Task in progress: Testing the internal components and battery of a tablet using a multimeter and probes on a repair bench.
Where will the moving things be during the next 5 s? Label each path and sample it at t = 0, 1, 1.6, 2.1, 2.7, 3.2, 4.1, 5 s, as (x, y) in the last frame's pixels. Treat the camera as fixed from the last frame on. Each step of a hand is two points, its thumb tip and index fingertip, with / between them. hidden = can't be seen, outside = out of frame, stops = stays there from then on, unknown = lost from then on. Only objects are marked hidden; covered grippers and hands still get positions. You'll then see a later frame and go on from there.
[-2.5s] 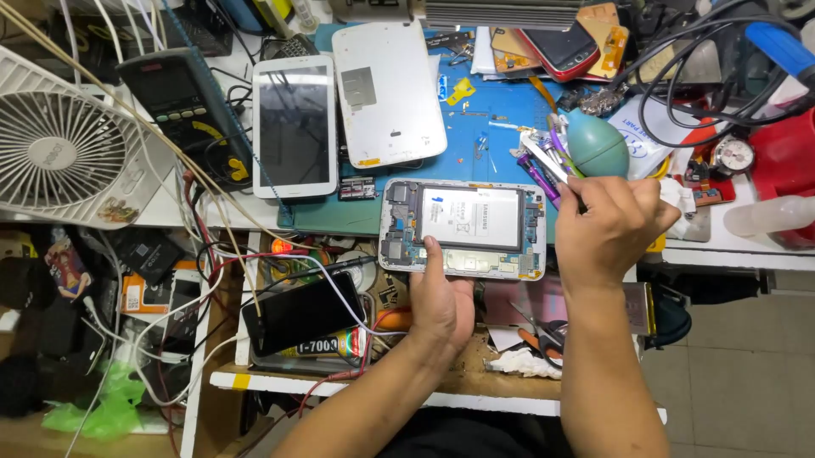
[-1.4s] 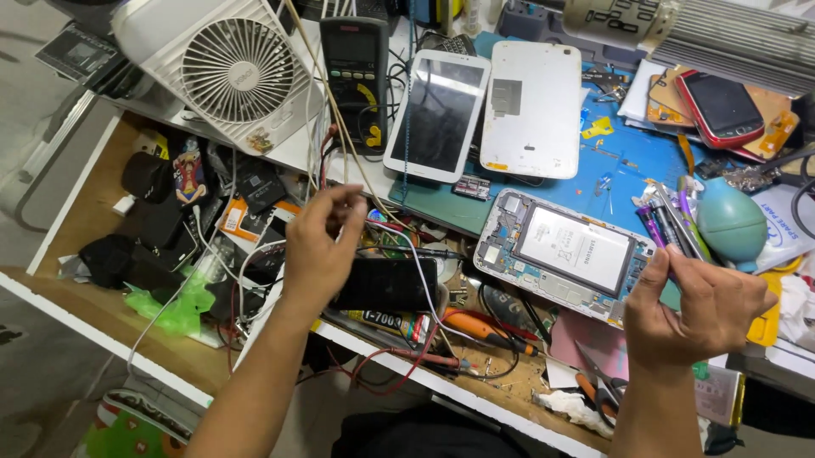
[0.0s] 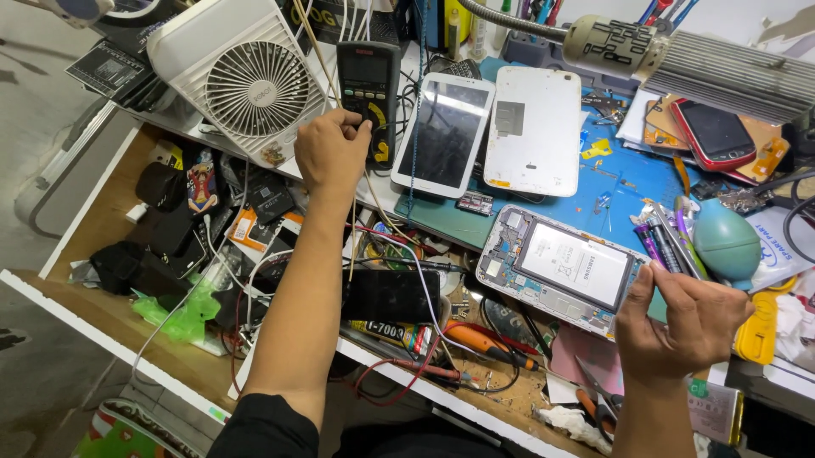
left hand: (367, 123)/(361, 122) (366, 118)/(363, 144) (393, 143)/(371, 95) (391, 142)/(374, 95) (393, 143)/(357, 108) (389, 139)/(352, 118) (387, 141)/(352, 107) (408, 125)/(344, 61)
right hand: (652, 264)/(654, 269) (652, 263)/(654, 267) (647, 263)/(650, 264) (642, 262)/(646, 262) (643, 259)/(645, 263) (641, 260)/(643, 262) (641, 260)/(644, 264) (636, 264)/(642, 268)

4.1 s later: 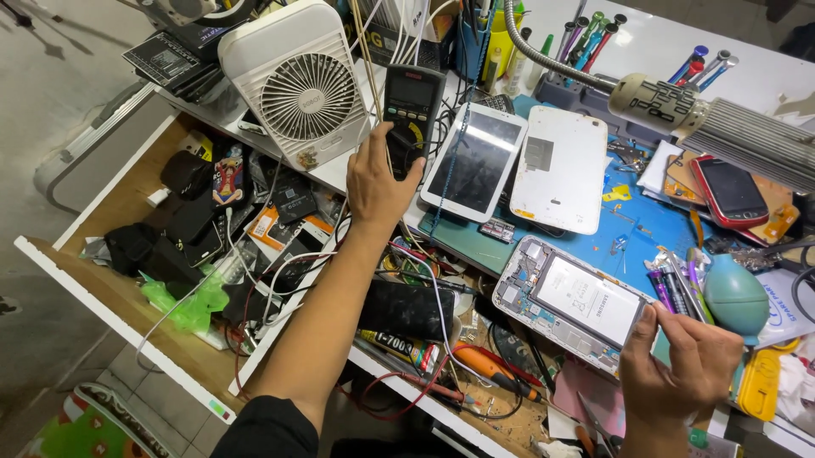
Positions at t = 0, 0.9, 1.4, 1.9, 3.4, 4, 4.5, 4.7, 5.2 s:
left hand: (420, 160)/(392, 125) (440, 148)/(390, 82) (434, 158)/(376, 109) (428, 162)/(395, 143) (429, 163)/(406, 129) (430, 163)/(416, 114) (430, 162)/(391, 109) stops

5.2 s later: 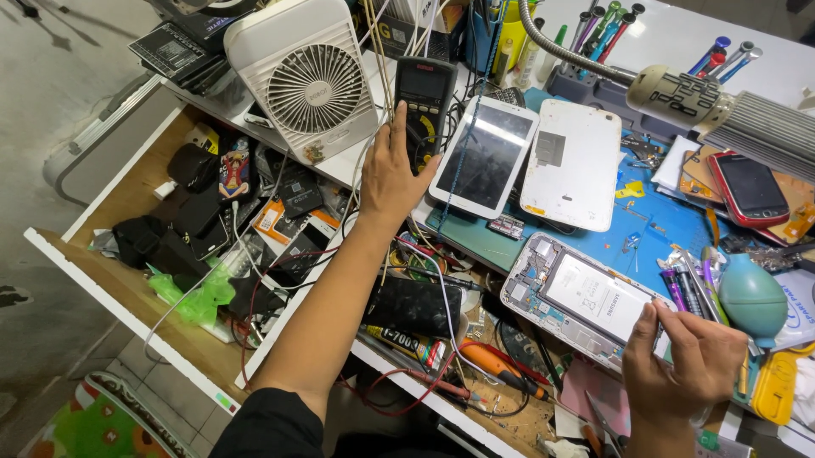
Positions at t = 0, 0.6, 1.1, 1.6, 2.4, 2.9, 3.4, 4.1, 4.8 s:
red multimeter probe: (450, 389) (450, 389) (450, 389) (450, 389) (450, 389) (450, 389) (450, 389) (447, 381) (447, 361)
left hand: (438, 156)/(399, 101) (439, 156)/(400, 102) (440, 156)/(398, 103) (439, 157)/(396, 104) (440, 157)/(399, 104) (442, 159)/(402, 107) (429, 157)/(398, 117) (416, 379)/(416, 365) (430, 337)/(421, 343)
right hand: (654, 304)/(660, 306) (647, 305)/(654, 310) (648, 305)/(654, 306) (647, 305)/(653, 306) (646, 304)/(654, 304) (650, 307)/(653, 311) (644, 310)/(649, 314) (488, 383)/(494, 379) (484, 411)/(471, 350)

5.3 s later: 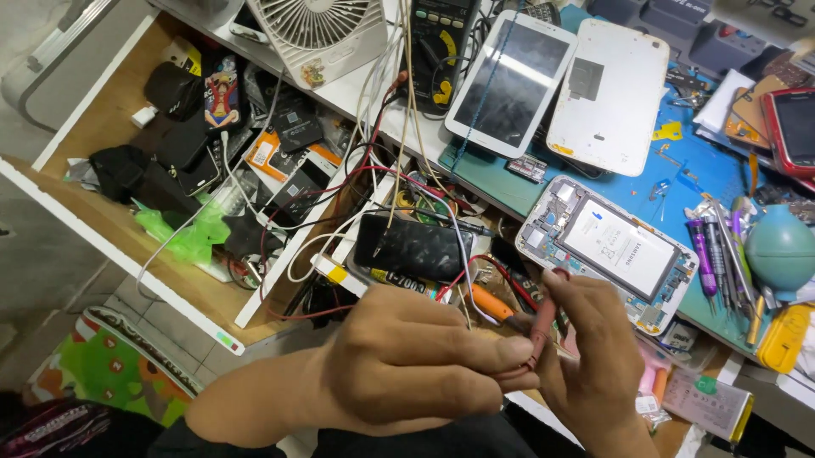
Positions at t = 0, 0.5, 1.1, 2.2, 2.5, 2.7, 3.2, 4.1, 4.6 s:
red multimeter probe: (541, 324) (574, 319) (568, 336) (573, 332) (691, 320) (714, 314) (694, 274) (679, 330) (663, 296)
black multimeter probe: (462, 226) (453, 222) (392, 176) (549, 332) (703, 320) (733, 309) (689, 249) (603, 204) (544, 156)
left hand: (509, 402)/(510, 390) (413, 216)/(423, 211) (341, 187)/(365, 167) (509, 409)/(543, 283) (402, 332)/(443, 301) (322, 245)/(337, 237) (412, 273)/(436, 211) (613, 223)/(627, 167) (553, 173)/(551, 131)
right hand: (546, 319)/(552, 282) (588, 323)/(601, 299) (595, 319)/(616, 301) (583, 298)/(588, 290) (701, 265)/(690, 294) (718, 271)/(719, 295) (673, 266)/(674, 271) (705, 265)/(709, 242) (671, 254)/(666, 240)

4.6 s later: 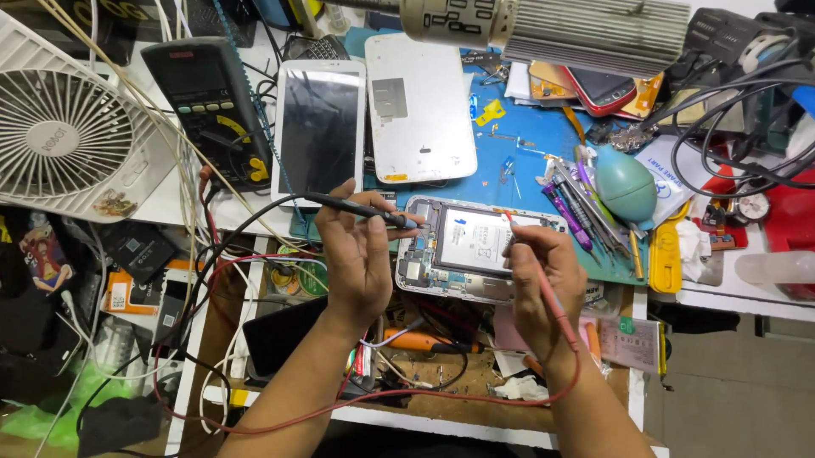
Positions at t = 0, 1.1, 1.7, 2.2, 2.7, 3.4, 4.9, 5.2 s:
red multimeter probe: (541, 282) (488, 320) (460, 302) (385, 235) (395, 215) (402, 219) (390, 329) (390, 331)
black multimeter probe: (360, 210) (410, 305) (419, 283) (516, 332) (484, 296) (488, 296) (495, 281) (494, 287)
left hand: (377, 223)/(355, 183) (448, 282)/(464, 259) (417, 264)/(429, 246) (407, 232)/(413, 221) (418, 231)/(412, 219) (423, 241)/(414, 230) (427, 313)/(423, 307) (428, 312)/(423, 309)
right hand: (523, 248)/(517, 232) (456, 283)/(454, 255) (464, 290)/(473, 271) (492, 308)/(495, 247) (463, 279)/(447, 260) (462, 278)/(449, 272) (466, 267)/(453, 268) (462, 274)/(451, 275)

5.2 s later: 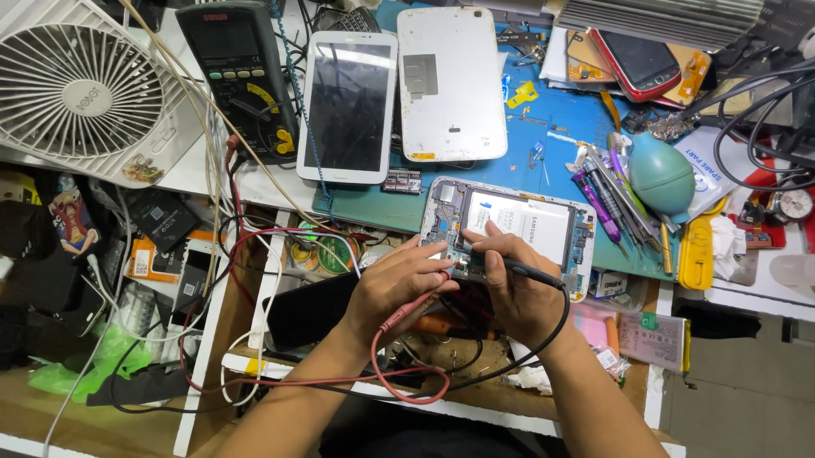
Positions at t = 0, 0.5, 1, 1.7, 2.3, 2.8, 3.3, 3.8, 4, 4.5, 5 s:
black multimeter probe: (521, 268) (520, 270) (520, 271) (502, 279) (498, 280) (495, 280) (496, 279) (503, 281) (498, 277) (493, 269) (493, 269)
right hand: (489, 253)/(476, 255) (487, 252)/(475, 254) (487, 251)/(473, 254) (471, 257)/(463, 253) (463, 261)/(457, 255) (464, 269)/(461, 257) (465, 269)/(461, 255) (465, 261)/(460, 254) (464, 257)/(460, 250) stops

